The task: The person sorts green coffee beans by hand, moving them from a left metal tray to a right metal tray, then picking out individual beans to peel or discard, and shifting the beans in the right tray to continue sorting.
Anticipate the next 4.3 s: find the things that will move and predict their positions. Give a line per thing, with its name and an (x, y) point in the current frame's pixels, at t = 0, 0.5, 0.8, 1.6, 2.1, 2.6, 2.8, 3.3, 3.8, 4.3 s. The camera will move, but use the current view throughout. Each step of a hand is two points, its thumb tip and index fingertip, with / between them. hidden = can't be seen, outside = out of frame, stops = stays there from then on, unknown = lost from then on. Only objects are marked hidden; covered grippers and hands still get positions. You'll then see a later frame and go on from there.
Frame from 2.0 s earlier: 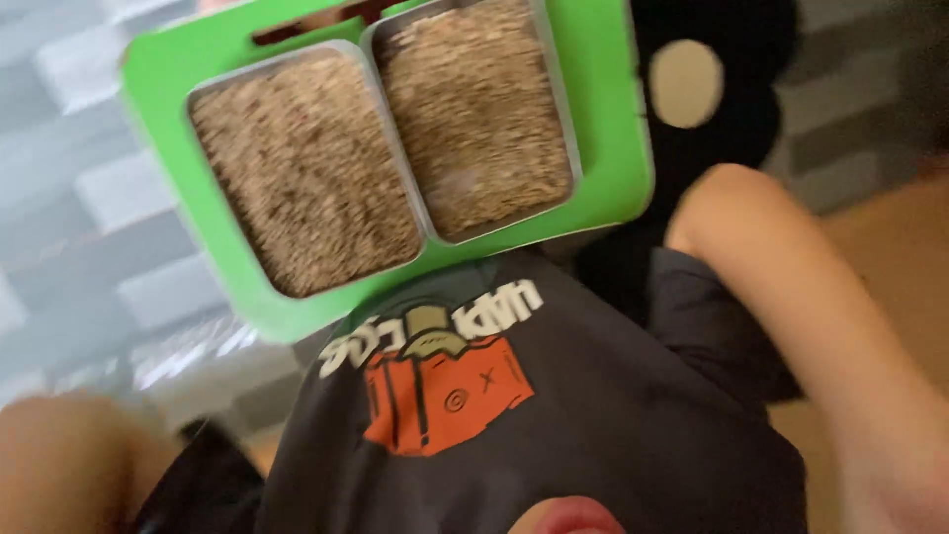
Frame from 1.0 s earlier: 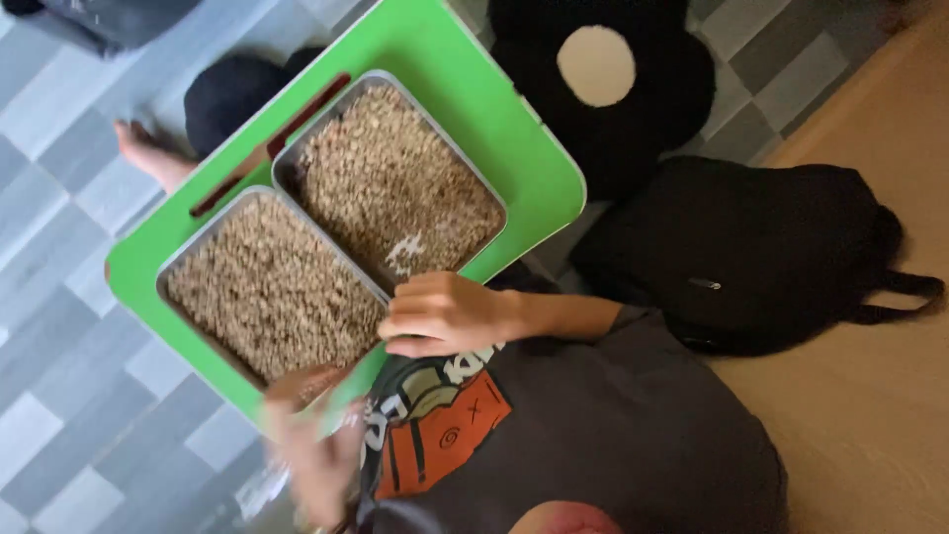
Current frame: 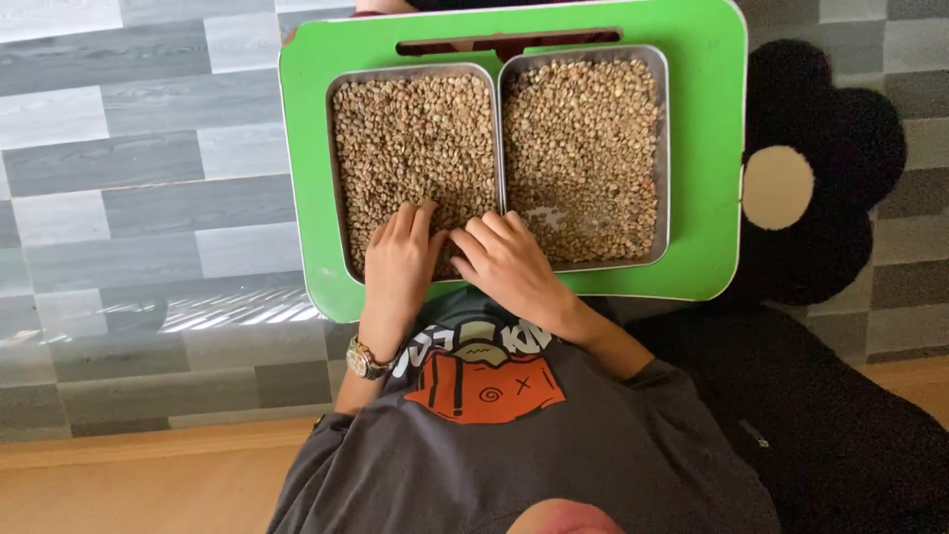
green coffee bean: hidden hidden (451, 233) (477, 251) (484, 257) hidden hidden hidden hidden hidden
green coffee bean: hidden hidden hidden hidden hidden hidden hidden (480, 245) (492, 261) (490, 254)
left hand: (446, 233)/(430, 207) (445, 221)/(442, 223) (452, 231)/(439, 228) (482, 251)/(476, 254) (491, 254)/(472, 223) (468, 225)/(465, 222) (465, 228)/(465, 224) (476, 239)/(471, 232) (495, 259)/(499, 250) (479, 242)/(461, 224)
right hand: (453, 250)/(456, 233) (456, 245)/(460, 242) (459, 246)/(466, 250) (476, 249)/(482, 251) (481, 249)/(489, 255) (516, 223)/(524, 224) (485, 253)/(489, 255) (482, 251)/(486, 241) (489, 257)/(492, 264) (493, 246)/(497, 249)

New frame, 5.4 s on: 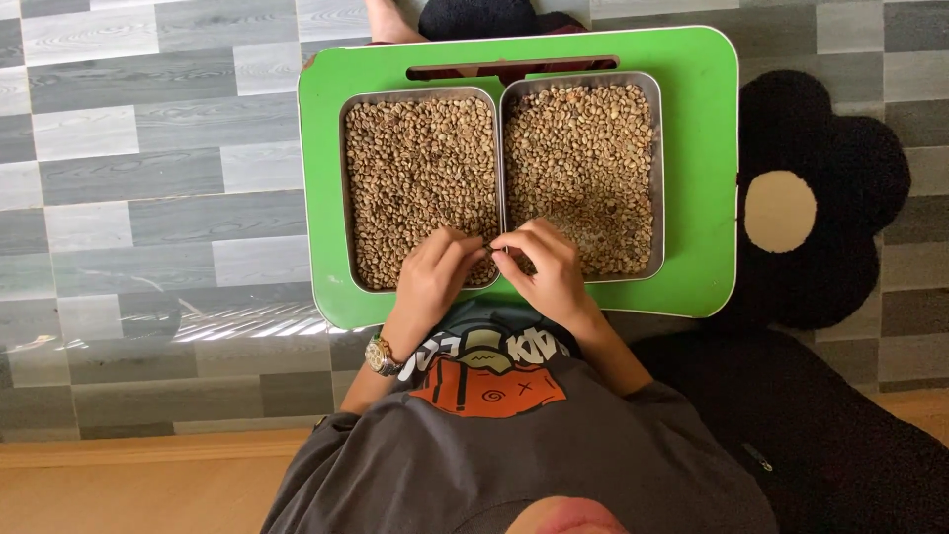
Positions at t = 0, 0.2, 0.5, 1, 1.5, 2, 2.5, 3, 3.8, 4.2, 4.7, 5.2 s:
green coffee bean: (488, 248) (494, 250) (491, 258) (514, 239) hidden hidden hidden hidden hidden hidden hidden hidden
left hand: (480, 246)/(481, 242) (490, 254)/(494, 250) (484, 257)/(493, 256) (449, 225)/(449, 224) (474, 241)/(453, 221) (462, 232)/(461, 231) (475, 253)/(483, 249) (481, 265)/(493, 261) (476, 260)/(485, 250) (488, 262)/(495, 239) (500, 274)/(508, 238) (457, 262)/(432, 227)
right hand: (497, 247)/(495, 243) (495, 249)/(495, 246) (492, 255)/(493, 256) (521, 237)/(514, 235) (540, 236)/(533, 235) (514, 242)/(506, 240) (497, 249)/(496, 244) (493, 261)/(489, 259) (567, 231)/(574, 205) (494, 260)/(491, 259) (495, 269)/(492, 267) (567, 226)/(573, 219)

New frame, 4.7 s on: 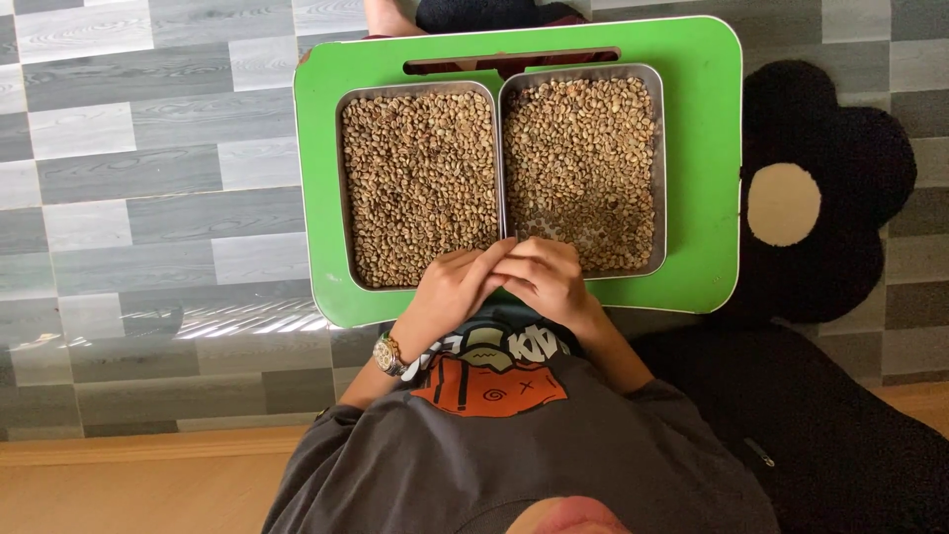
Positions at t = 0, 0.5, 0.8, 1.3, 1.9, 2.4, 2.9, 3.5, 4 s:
green coffee bean: hidden hidden hidden hidden (486, 250) (487, 256) (531, 241) hidden hidden
left hand: (500, 272)/(509, 236) (458, 260)/(433, 224) (458, 246)/(449, 231) (458, 237)/(458, 235) (481, 251)/(473, 256) (484, 254)/(487, 254) (482, 253)/(482, 257) (488, 261)/(478, 272) (470, 245)/(450, 231)
right hand: (496, 267)/(493, 265) (568, 223)/(575, 215) (568, 226)/(590, 205) (526, 240)/(523, 236) (497, 246)/(489, 242) (496, 249)/(490, 251) (533, 235)/(538, 236) (488, 257)/(494, 258) (493, 252)/(493, 256)

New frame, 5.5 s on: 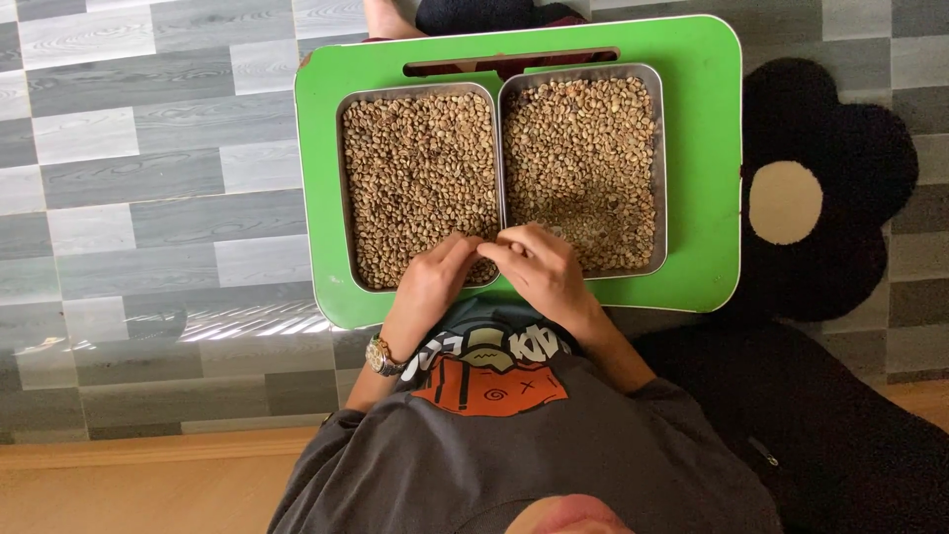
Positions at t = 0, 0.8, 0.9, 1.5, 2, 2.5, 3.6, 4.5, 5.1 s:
left hand: (475, 251)/(480, 246) (482, 258)/(484, 255) (481, 255)/(482, 253) (472, 237)/(469, 236) (481, 255)/(479, 254) (487, 265)/(489, 260) (464, 236)/(478, 227) (474, 258)/(496, 259) (476, 251)/(487, 256)
right hand: (500, 243)/(486, 245) (496, 248)/(489, 253) (495, 247)/(489, 251) (513, 238)/(508, 242) (495, 249)/(488, 249) (498, 253)/(491, 257) (547, 236)/(543, 237) (489, 258)/(488, 247) (493, 252)/(490, 249)

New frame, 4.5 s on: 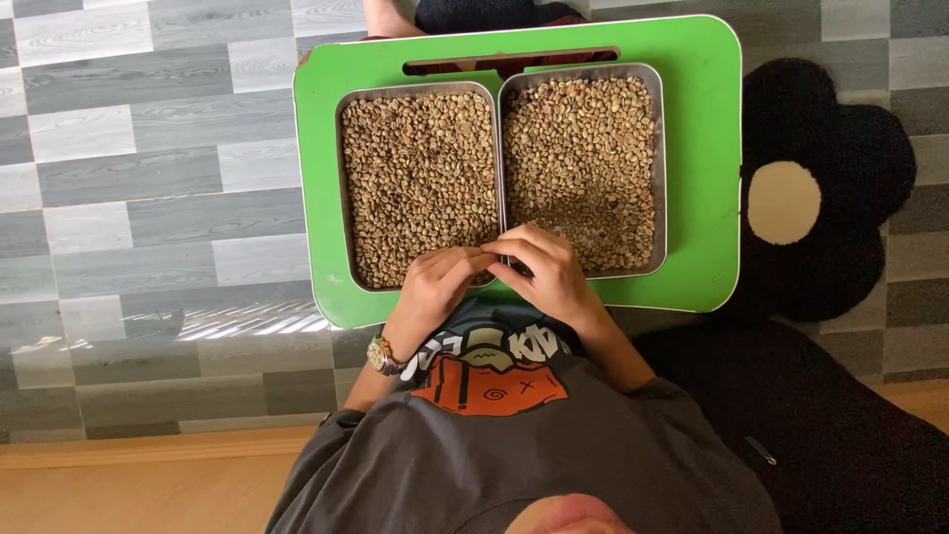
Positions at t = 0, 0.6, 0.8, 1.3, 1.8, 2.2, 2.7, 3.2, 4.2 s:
green coffee bean: (491, 257) (488, 257) (488, 254) (512, 244) hidden hidden hidden hidden hidden
left hand: (474, 257)/(496, 258) (476, 250)/(487, 255) (474, 246)/(478, 250) (475, 242)/(480, 242) (481, 251)/(487, 221) (482, 259)/(500, 223) (485, 257)/(497, 235) (475, 241)/(462, 213) (464, 230)/(464, 231)
right hand: (490, 257)/(488, 246) (493, 251)/(490, 248) (495, 250)/(492, 248) (519, 237)/(521, 241) (500, 245)/(488, 248) (494, 253)/(482, 262) (496, 249)/(494, 252) (524, 235)/(526, 242) (503, 239)/(501, 246)

